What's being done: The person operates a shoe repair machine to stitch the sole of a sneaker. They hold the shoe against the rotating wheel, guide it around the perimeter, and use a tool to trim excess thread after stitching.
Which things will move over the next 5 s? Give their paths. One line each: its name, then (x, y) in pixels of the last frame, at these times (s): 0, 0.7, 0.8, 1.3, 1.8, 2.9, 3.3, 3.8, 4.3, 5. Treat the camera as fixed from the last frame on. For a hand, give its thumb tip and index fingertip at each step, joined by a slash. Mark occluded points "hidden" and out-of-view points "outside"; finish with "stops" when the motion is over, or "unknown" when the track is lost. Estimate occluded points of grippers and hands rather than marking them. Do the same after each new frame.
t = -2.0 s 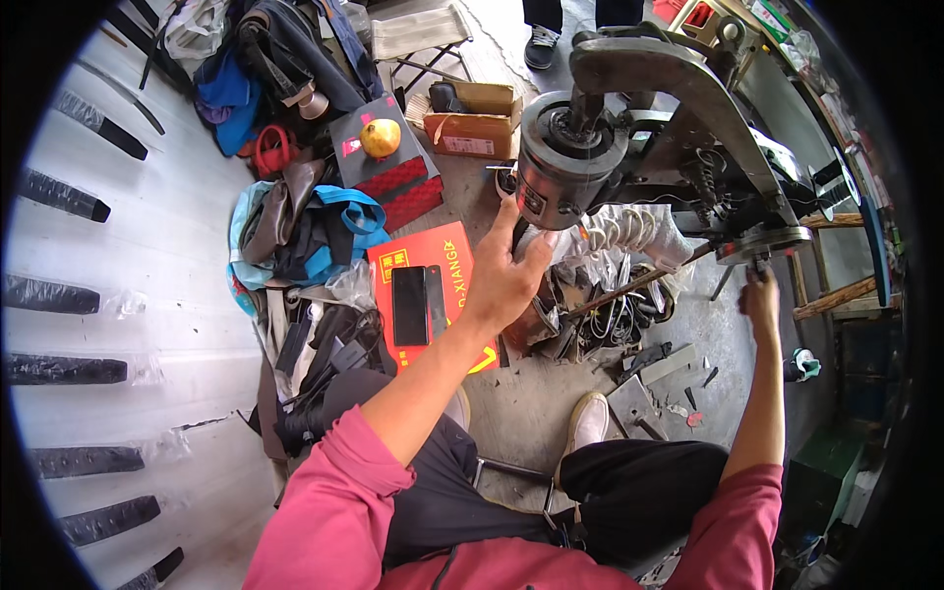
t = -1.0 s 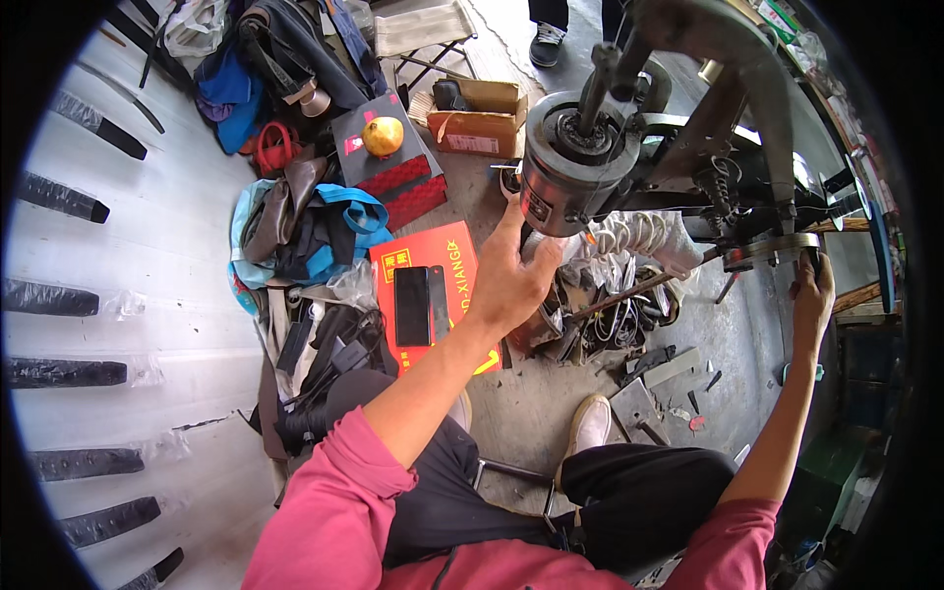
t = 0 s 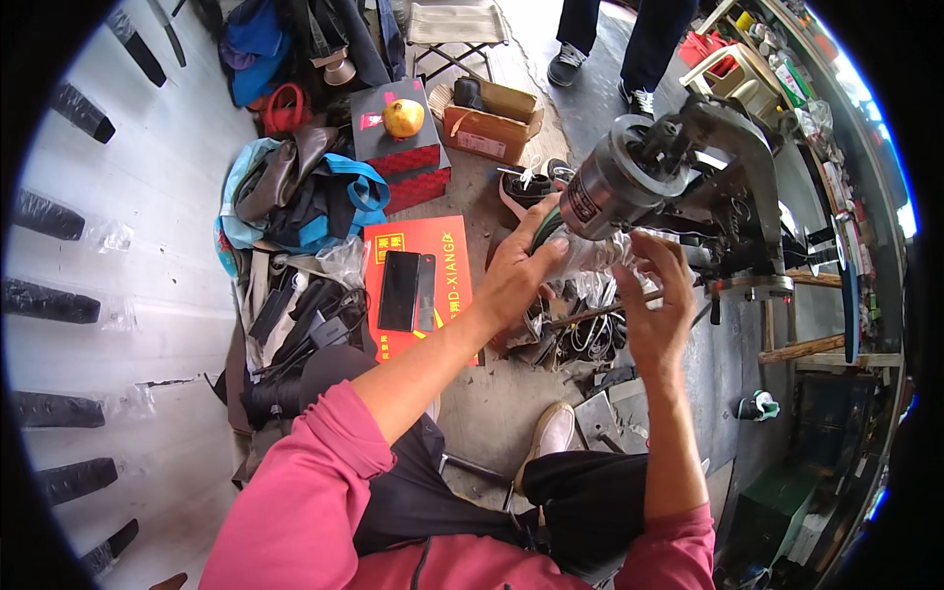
white laced sneaker: (597, 254) (611, 254) (612, 254) (616, 253) (623, 249) (618, 248) (616, 248) (620, 248) stops
left hand: (563, 242)/(560, 200) (562, 246)/(567, 197) (561, 246)/(566, 199) (562, 242)/(555, 194) (559, 238)/(559, 194) (551, 237)/(555, 190) (550, 241)/(554, 193) (552, 244)/(558, 200) (587, 253)/(577, 204) (593, 251)/(580, 207)
right hand: (628, 272)/(641, 248) (692, 291)/(690, 298) (720, 304)/(730, 306) (747, 296)/(746, 290) (719, 304)/(716, 305) (769, 297)/(770, 297) (756, 295)/(750, 299) (707, 303)/(702, 311) (731, 305)/(731, 303) (732, 301)/(730, 300)

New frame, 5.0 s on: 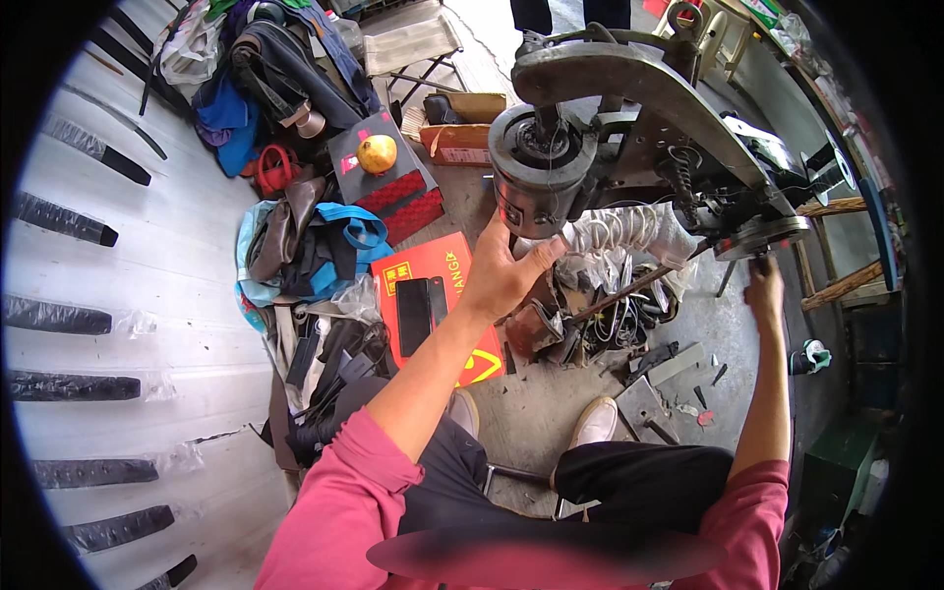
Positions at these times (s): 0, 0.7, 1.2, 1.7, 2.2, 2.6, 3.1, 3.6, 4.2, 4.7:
left hand: (568, 245)/(551, 201) (569, 243)/(550, 199) (567, 237)/(559, 220) (569, 240)/(558, 205) (565, 244)/(555, 223) (571, 245)/(556, 205) (588, 250)/(558, 179) (583, 238)/(570, 200) stops
right hand: (754, 255)/(753, 254) (763, 253)/(764, 251) (801, 239)/(802, 234) (741, 257)/(739, 259) (747, 257)/(751, 250) (718, 268)/(719, 263) (790, 238)/(791, 234) (740, 261)/(738, 262) (794, 251)/(793, 245) (795, 239)/(795, 237)

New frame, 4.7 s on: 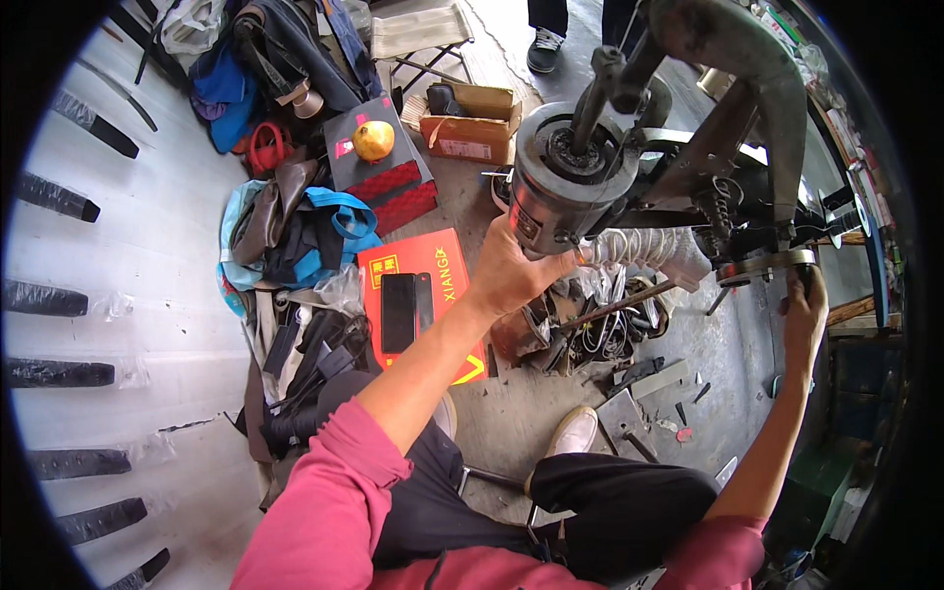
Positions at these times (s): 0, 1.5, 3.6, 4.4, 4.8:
left hand: (585, 258)/(578, 213) (590, 260)/(579, 213) (570, 266)/(570, 233) (567, 259)/(566, 241) (576, 283)/(524, 180)
right hand: (796, 272)/(795, 269) (796, 272)/(799, 266) (802, 272)/(807, 263) (710, 288)/(715, 274) (717, 289)/(726, 264)

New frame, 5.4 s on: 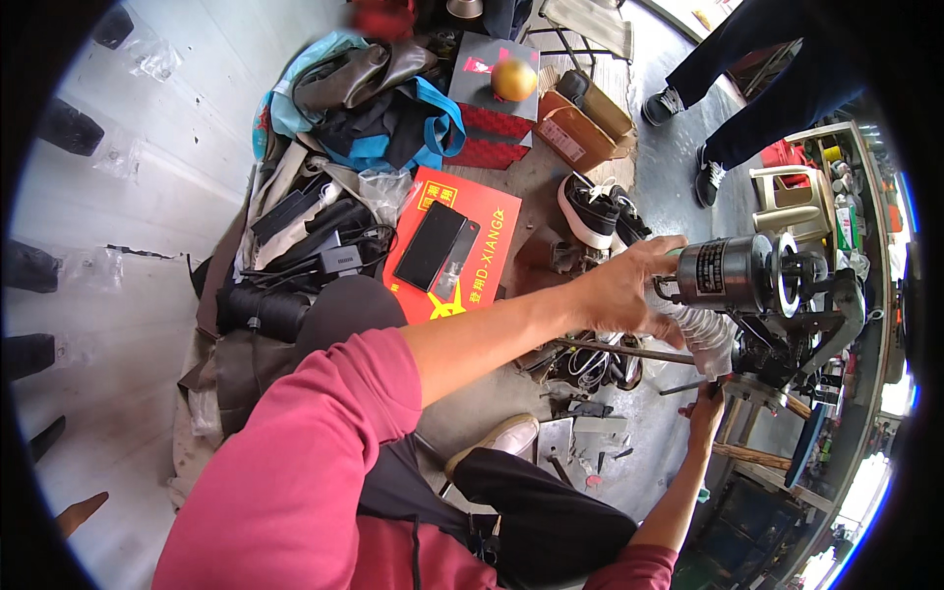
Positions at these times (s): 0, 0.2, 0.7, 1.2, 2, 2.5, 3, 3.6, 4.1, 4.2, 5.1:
white laced sneaker: (690, 316) (693, 319) (693, 321) (694, 324) (691, 318) (671, 304) (666, 301) (670, 309) (649, 304) (649, 303) (639, 306)
metal hand-crank wheel with handle: (754, 391) (754, 391) (755, 389) (752, 393) (742, 383) (737, 381) (746, 386) (734, 382) (738, 384) (733, 381) (741, 388)
left hand: (675, 351)/(704, 263) (672, 335)/(697, 249) (662, 333)/(677, 244) (670, 312)/(676, 244) (636, 236)/(651, 224) (636, 227)/(649, 231) (620, 232)/(639, 242) (622, 258)/(639, 269) (594, 257)/(611, 230) (597, 253)/(610, 232) (579, 258)/(597, 228)
right hand: (705, 383)/(707, 378) (705, 384)/(706, 378) (745, 393)/(744, 388) (738, 398)/(740, 394) (697, 382)/(703, 373) (699, 379)/(703, 373) (726, 387)/(729, 378) (700, 382)/(697, 379) (762, 405)/(767, 396) (749, 400)/(751, 398) (762, 407)/(766, 398)

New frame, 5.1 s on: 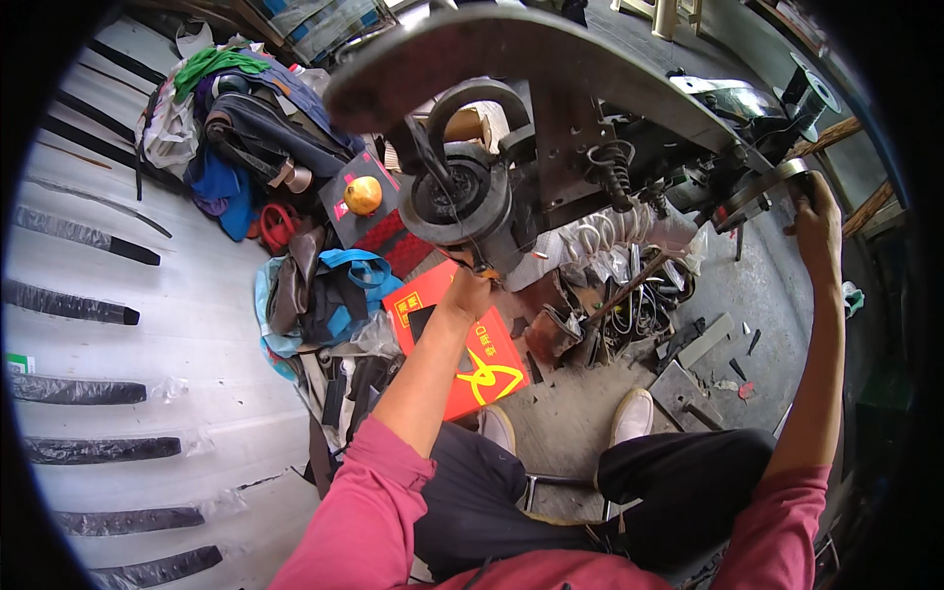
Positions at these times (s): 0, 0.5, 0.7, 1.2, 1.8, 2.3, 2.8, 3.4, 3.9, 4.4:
left hand: (508, 263)/(501, 226) (504, 262)/(509, 233) (506, 263)/(511, 235) (506, 277)/(507, 236) (507, 285)/(508, 242) (501, 264)/(506, 235) (502, 282)/(506, 246) (516, 286)/(513, 248) (511, 288)/(506, 242) (494, 257)/(527, 244)
right hand: (796, 186)/(792, 171) (756, 215)/(757, 205) (717, 242)/(715, 238) (788, 196)/(788, 188) (796, 187)/(793, 179) (721, 240)/(720, 239) (796, 185)/(799, 182) (759, 210)/(754, 203) (734, 232)/(732, 214) (717, 240)/(715, 235)

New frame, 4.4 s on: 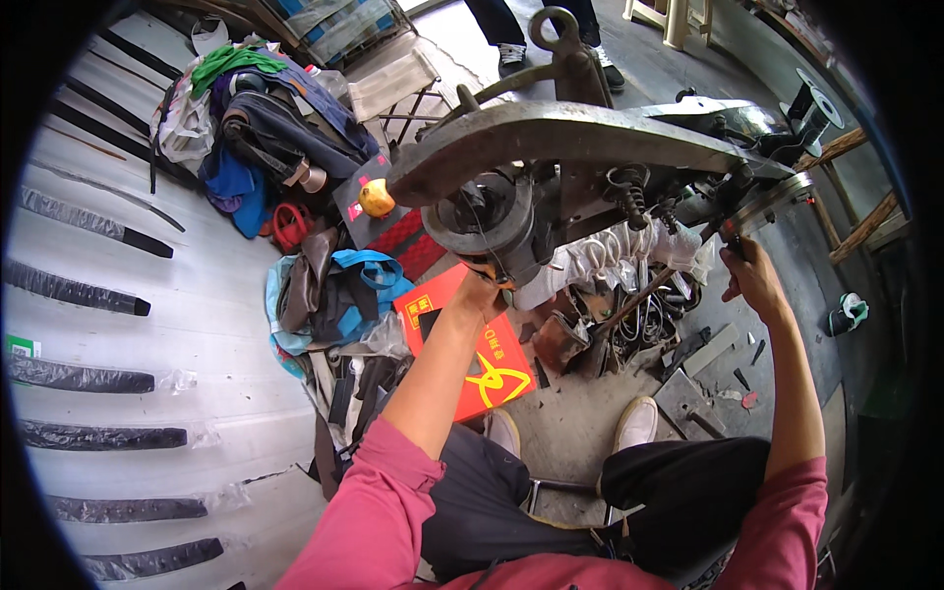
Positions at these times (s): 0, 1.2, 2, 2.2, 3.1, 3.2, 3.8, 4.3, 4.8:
left hand: (506, 262)/(539, 250) (504, 265)/(513, 239) (508, 265)/(515, 232) (512, 289)/(514, 241) (501, 257)/(518, 235) (500, 258)/(519, 235) (517, 291)/(517, 247) (514, 290)/(513, 248) (497, 251)/(523, 237)
right hand: (724, 249)/(722, 245) (805, 202)/(805, 195) (800, 203)/(802, 199) (744, 241)/(744, 232) (725, 256)/(725, 255) (742, 243)/(741, 242) (726, 259)/(725, 253) (798, 210)/(801, 204) (723, 250)/(722, 247)

